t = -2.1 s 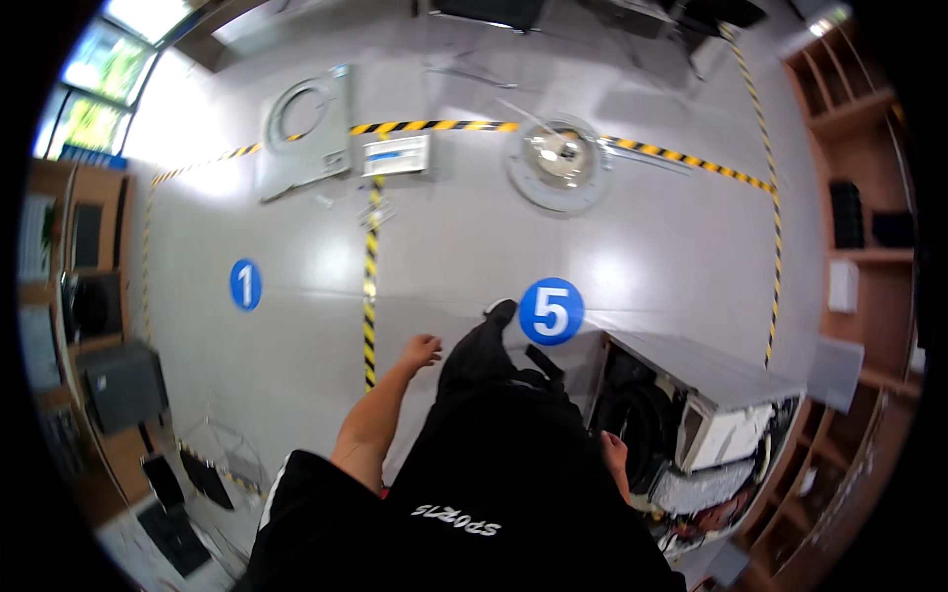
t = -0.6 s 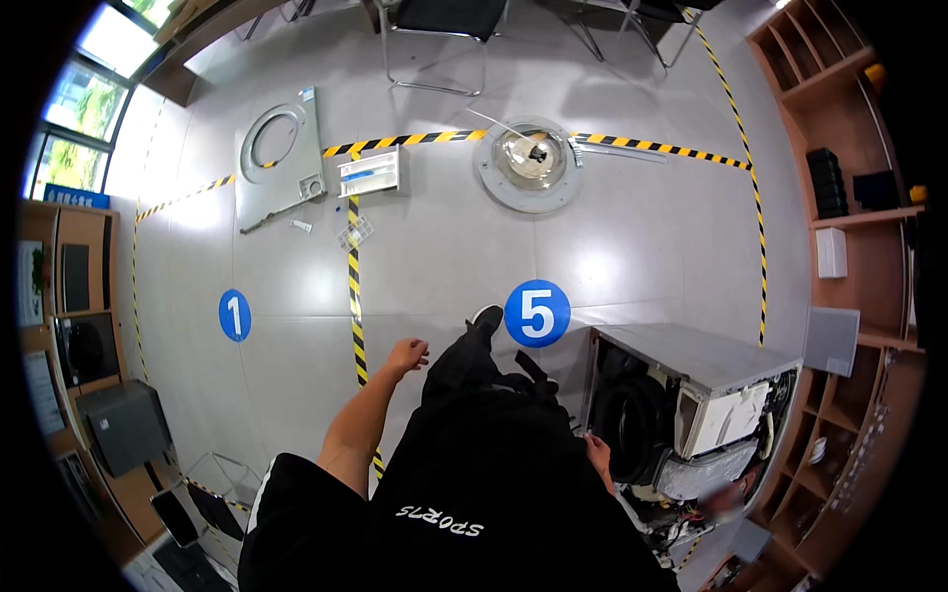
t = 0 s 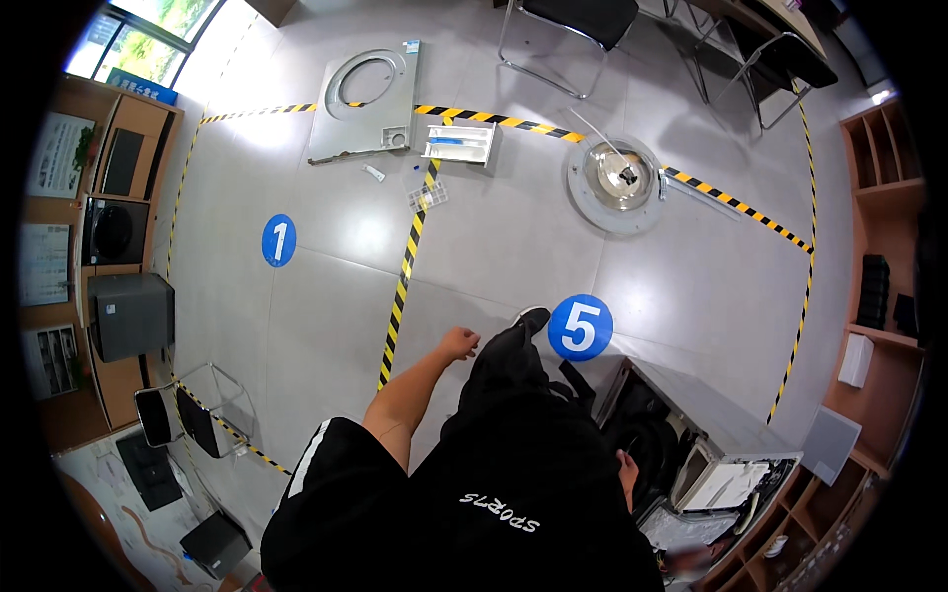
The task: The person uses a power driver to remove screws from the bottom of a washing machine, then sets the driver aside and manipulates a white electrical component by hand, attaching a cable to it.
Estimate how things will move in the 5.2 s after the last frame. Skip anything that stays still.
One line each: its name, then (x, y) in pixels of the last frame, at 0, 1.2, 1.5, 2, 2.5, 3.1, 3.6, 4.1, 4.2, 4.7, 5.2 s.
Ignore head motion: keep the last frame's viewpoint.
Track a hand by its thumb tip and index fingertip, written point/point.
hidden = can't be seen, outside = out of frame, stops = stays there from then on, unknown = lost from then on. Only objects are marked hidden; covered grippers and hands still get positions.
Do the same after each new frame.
black door lock with white pull strap: (627, 175) (627, 175) (627, 175) (627, 175) (616, 185) (594, 194) (617, 233) (590, 390) (592, 417) (635, 496) (649, 522)
left hand: (479, 337)/(477, 341) (496, 243)/(490, 247) (569, 181)/(568, 169) (611, 178)/(622, 172) (605, 183)/(619, 179) (583, 190)/(597, 192) (602, 229)/(625, 237) (568, 383)/(593, 400) (569, 412)/(592, 428) (628, 507)/(633, 503) (657, 534)/(650, 527)
right hand: (622, 448)/(619, 448) (628, 379)/(621, 382) (678, 350)/(667, 353) (478, 446)/(468, 454) (455, 443)/(428, 447) (411, 323)/(398, 317) (399, 301)/(398, 294) (366, 286)/(368, 279) (369, 283)/(373, 277) (378, 350)/(379, 341) (429, 453)/(428, 441)

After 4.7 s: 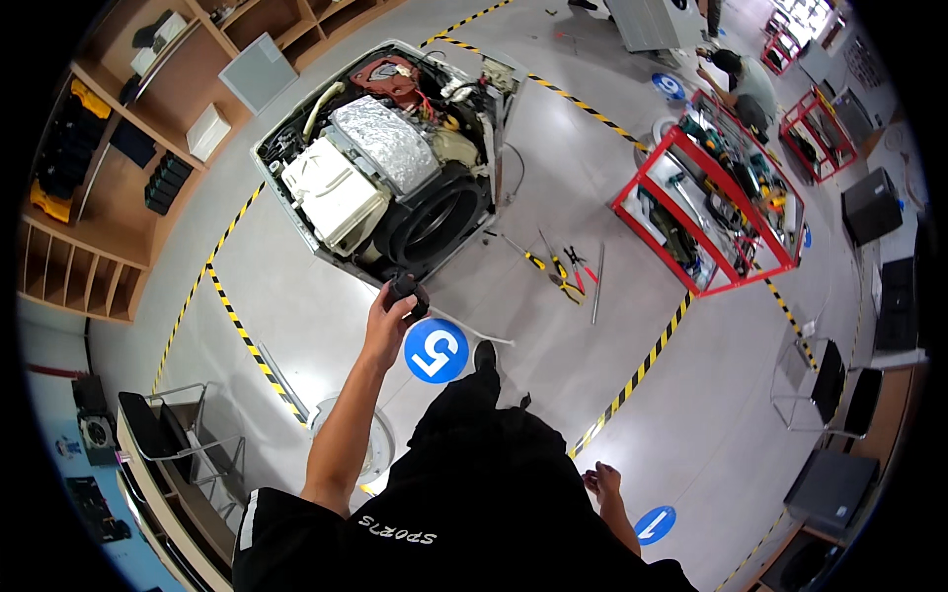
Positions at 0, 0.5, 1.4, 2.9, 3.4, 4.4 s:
black door lock with white pull strap: (406, 293) (404, 224) (392, 196) (426, 210) (461, 173) (462, 179)
left hand: (413, 298)/(412, 279) (395, 216)/(407, 210) (375, 188)/(398, 188) (420, 204)/(436, 222) (450, 162)/(472, 175) (451, 161)/(479, 177)
right hand: (599, 463)/(595, 465) (610, 362)/(606, 367) (541, 204)/(540, 209) (477, 179)/(480, 171) (483, 175)/(481, 177) (475, 183)/(474, 181)

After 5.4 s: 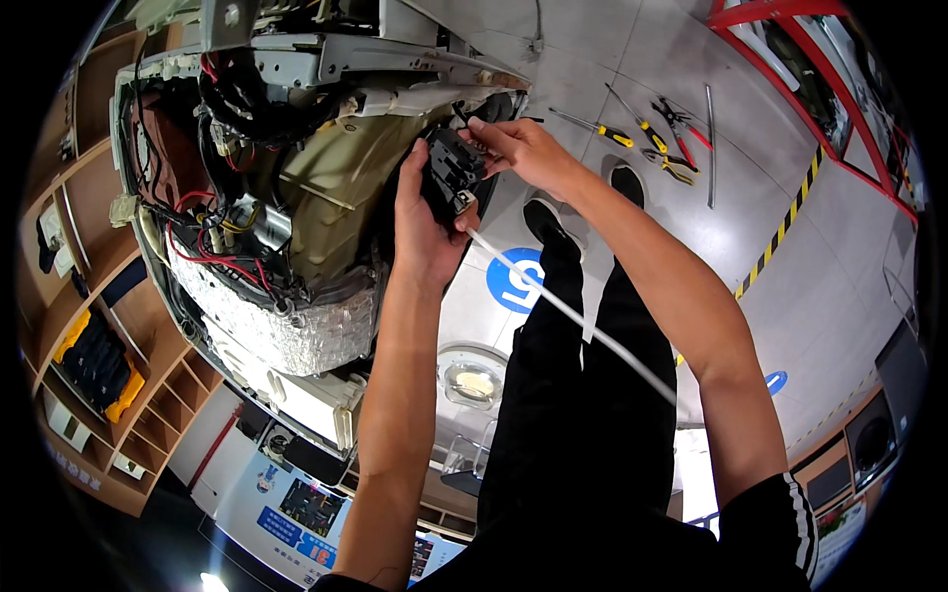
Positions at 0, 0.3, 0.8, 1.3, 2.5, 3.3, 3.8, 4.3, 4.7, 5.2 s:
black door lock with white pull strap: (449, 170) (468, 164) (442, 170) (437, 171) (423, 146) (441, 156) (433, 189) (549, 267) (610, 364) (601, 436)
white wire connector plug: hidden hidden hidden hidden (463, 141) (485, 157) (500, 146) (501, 133) (462, 145) (462, 145)
left hand: (416, 144)/(466, 141) (434, 145)/(477, 143) (410, 158)/(452, 144) (406, 153)/(449, 150) (393, 137)/(421, 130) (454, 177)/(432, 147) (444, 206)/(422, 178) (545, 294)/(536, 263) (582, 390)/(607, 370) (572, 460)/(600, 450)
right hand: (474, 119)/(457, 143) (497, 104)/(476, 129) (573, 100)/(582, 86) (483, 168)/(450, 154) (472, 154)/(468, 149) (487, 169)/(475, 154) (497, 159)/(483, 149) (509, 168)/(509, 134) (608, 282)/(596, 298) (591, 388)/(584, 391)

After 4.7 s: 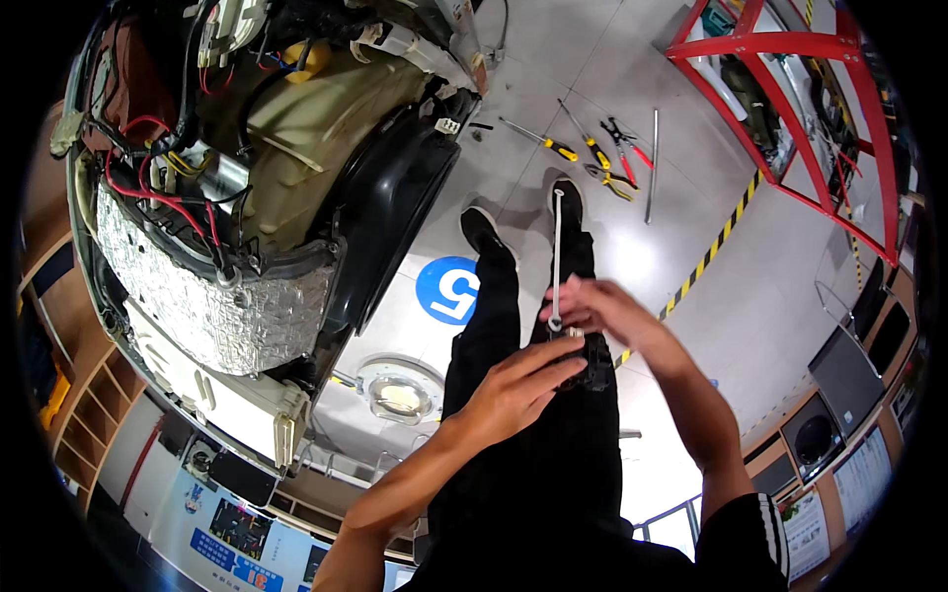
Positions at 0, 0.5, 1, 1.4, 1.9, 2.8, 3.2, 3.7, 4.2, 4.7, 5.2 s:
black door lock with white pull strap: (581, 360) (575, 435) (636, 540) (704, 508) (753, 505) (757, 505) (716, 476) (674, 484) (621, 538) outside outside
left hand: (550, 388)/(580, 364) (546, 463)/(580, 447) (498, 379)/(530, 328) (607, 450)/(634, 380) (583, 585)/(608, 537) (488, 529)/(482, 476) (664, 510)/(674, 485) (652, 503)/(702, 498) (618, 544)/(617, 536) outside outside
right hand: (572, 279)/(553, 298) (559, 386)/(549, 391) (619, 522)/(611, 519) (685, 507)/(684, 497) (735, 467)/(729, 455) (753, 503)/(737, 493) (721, 462)/(705, 467) (679, 441)/(660, 451) (690, 465)/(658, 470) (719, 410)/(700, 402) (725, 365)/(720, 319)

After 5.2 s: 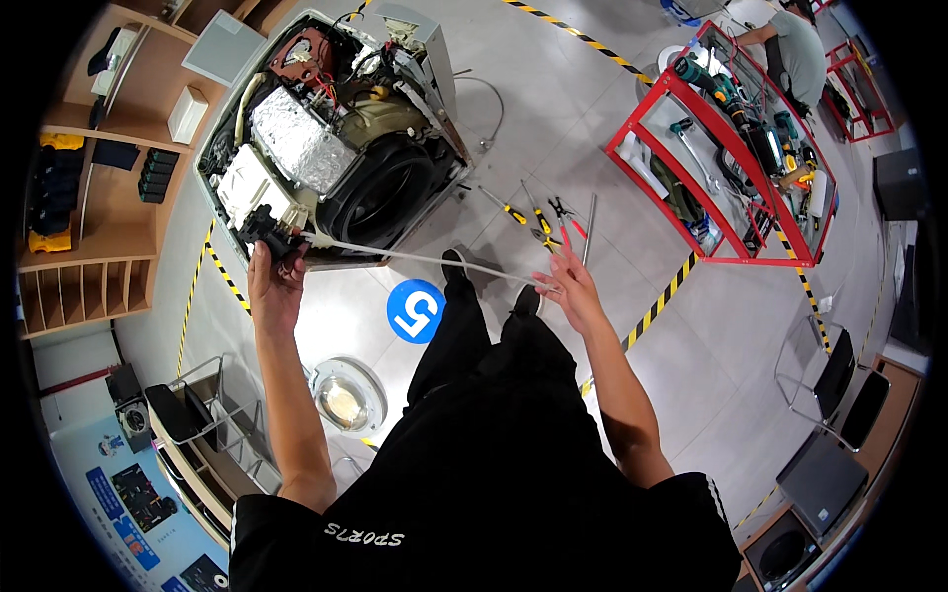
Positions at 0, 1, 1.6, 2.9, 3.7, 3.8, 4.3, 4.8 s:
black door lock with white pull strap: (273, 234) (300, 233) (316, 241) (271, 234) (281, 227) (293, 221) (285, 219) (273, 225)
left hand: (257, 242)/(276, 226) (286, 237)/(299, 228) (300, 238)/(321, 234) (235, 271)/(274, 212) (239, 244)/(275, 181) (238, 245)/(267, 181) (208, 248)/(238, 181) (207, 252)/(226, 198)
right hand: (556, 265)/(561, 250) (576, 283)/(569, 278) (618, 264)/(609, 251) (720, 314)/(720, 293) (625, 364)/(615, 354) (618, 366)/(609, 363) (597, 359)/(596, 373) (589, 381)/(596, 395)

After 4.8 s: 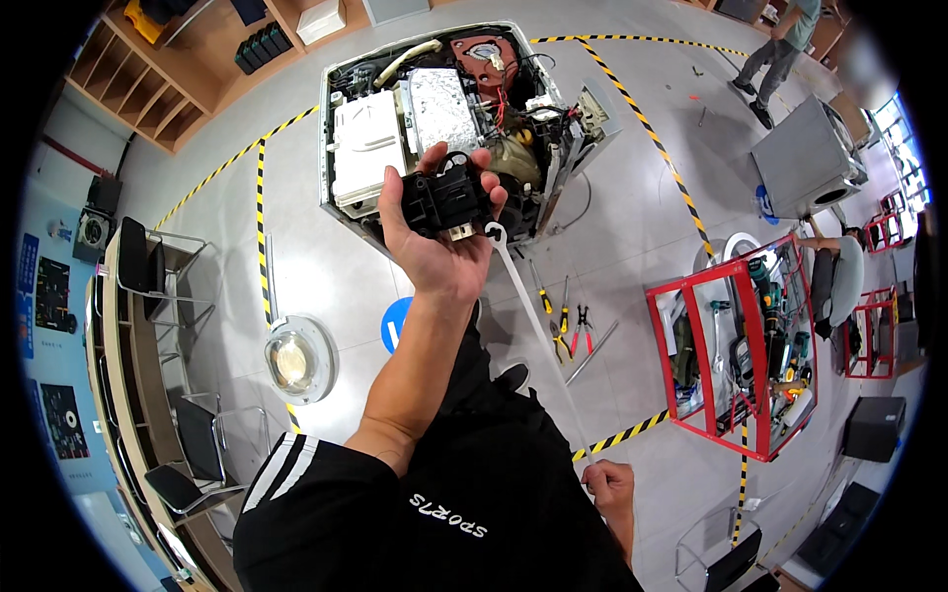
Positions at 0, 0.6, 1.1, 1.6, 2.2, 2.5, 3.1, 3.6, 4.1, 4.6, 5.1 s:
black door lock with white pull strap: (444, 198) (460, 208) (514, 210) (578, 243) (571, 293) (550, 339) (544, 369) (553, 407) (576, 398) (581, 409) (583, 408)
left hand: (387, 173)/(444, 146) (398, 173)/(461, 156) (482, 180)/(525, 166) (576, 235)/(581, 201) (579, 321)/(580, 285) (550, 378)/(580, 338) (565, 392)/(568, 382) (570, 426)/(579, 401) (592, 422)/(594, 405) (602, 426)/(600, 423) (607, 434)/(596, 431)
right hand: (586, 468)/(583, 482) (572, 472)/(573, 484) (588, 468)/(579, 473) (585, 422)/(593, 370) (620, 345)/(619, 326) (600, 390)/(604, 374) (603, 411)/(606, 405) (617, 440)/(623, 436) (630, 436)/(633, 429) (637, 449)/(639, 444) (626, 449)/(626, 444)

